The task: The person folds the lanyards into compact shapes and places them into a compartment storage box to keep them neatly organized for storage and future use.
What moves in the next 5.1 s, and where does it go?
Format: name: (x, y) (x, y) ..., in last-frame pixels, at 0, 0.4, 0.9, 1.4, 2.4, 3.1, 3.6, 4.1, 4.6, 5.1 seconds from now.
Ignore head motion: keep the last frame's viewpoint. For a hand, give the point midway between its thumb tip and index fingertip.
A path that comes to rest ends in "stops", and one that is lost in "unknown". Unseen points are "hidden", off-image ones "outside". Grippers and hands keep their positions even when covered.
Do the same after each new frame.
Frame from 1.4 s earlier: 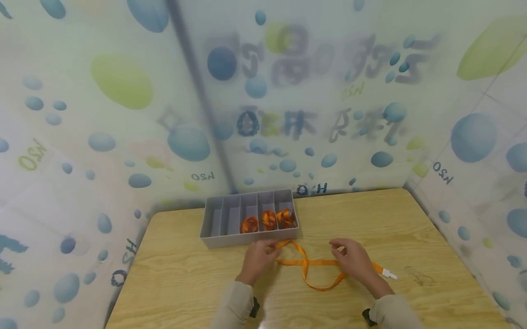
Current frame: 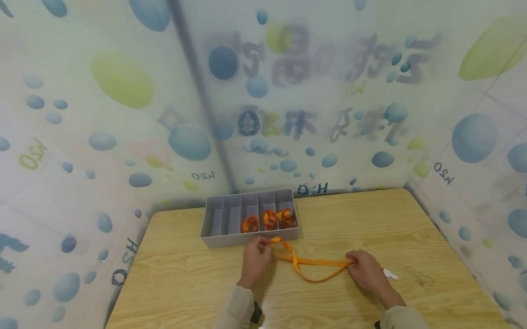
orange lanyard with white clip: (310, 262) (306, 254) (309, 245) (301, 253) (288, 239) (296, 231) (311, 223) (322, 229) (321, 238) (318, 244)
left hand: (265, 245) (262, 233) (267, 220) (274, 214) (277, 219) (257, 225) (264, 247) (274, 261) (286, 270) (292, 275)
right hand: (342, 263) (343, 261) (342, 260) (319, 263) (282, 257) (306, 234) (324, 220) (331, 213) (321, 225) (317, 234)

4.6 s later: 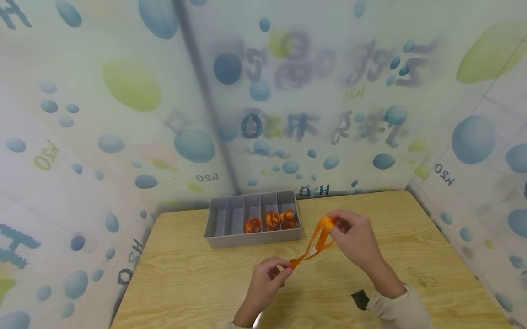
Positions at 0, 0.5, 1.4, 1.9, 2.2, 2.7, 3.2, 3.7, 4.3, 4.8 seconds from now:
orange lanyard with white clip: (322, 237) (319, 242) (307, 261) (309, 260) (308, 260) (305, 268) (301, 261) (300, 266) (300, 264) (298, 261)
left hand: (288, 269) (294, 274) (302, 255) (312, 269) (312, 269) (303, 259) (293, 244) (294, 241) stops
right hand: (322, 224) (318, 232) (303, 244) (302, 249) (301, 251) (294, 261) (297, 275) (299, 274) (304, 278) (297, 261)

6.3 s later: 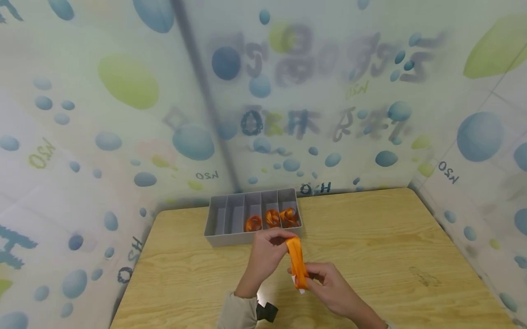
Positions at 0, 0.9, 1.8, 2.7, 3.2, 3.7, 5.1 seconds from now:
orange lanyard with white clip: (297, 261) (308, 265) (310, 259) (310, 259) (307, 265) (315, 258) (306, 256)
left hand: (292, 240) (301, 254) (303, 249) (300, 249) (294, 256) (306, 254) (304, 263)
right hand: (290, 277) (299, 268) (304, 262) (305, 263) (304, 271) (309, 259) (301, 264)

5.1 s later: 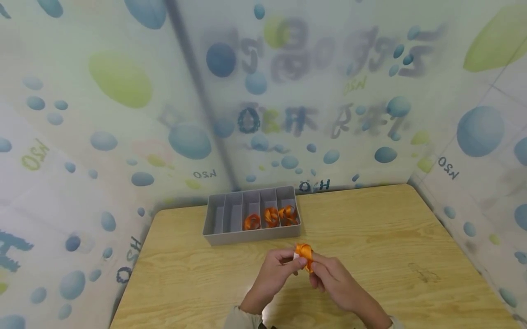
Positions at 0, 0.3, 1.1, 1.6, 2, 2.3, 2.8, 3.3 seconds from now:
orange lanyard with white clip: (304, 255) (302, 256) (295, 250) (288, 246) (272, 236) (256, 227) (238, 222) (230, 222)
left hand: (303, 261) (303, 261) (295, 253) (287, 250) (268, 240) (251, 234) (232, 229) (224, 224)
right hand: (300, 263) (299, 262) (295, 251) (294, 249) (298, 237) (301, 230) (297, 222) (295, 221)

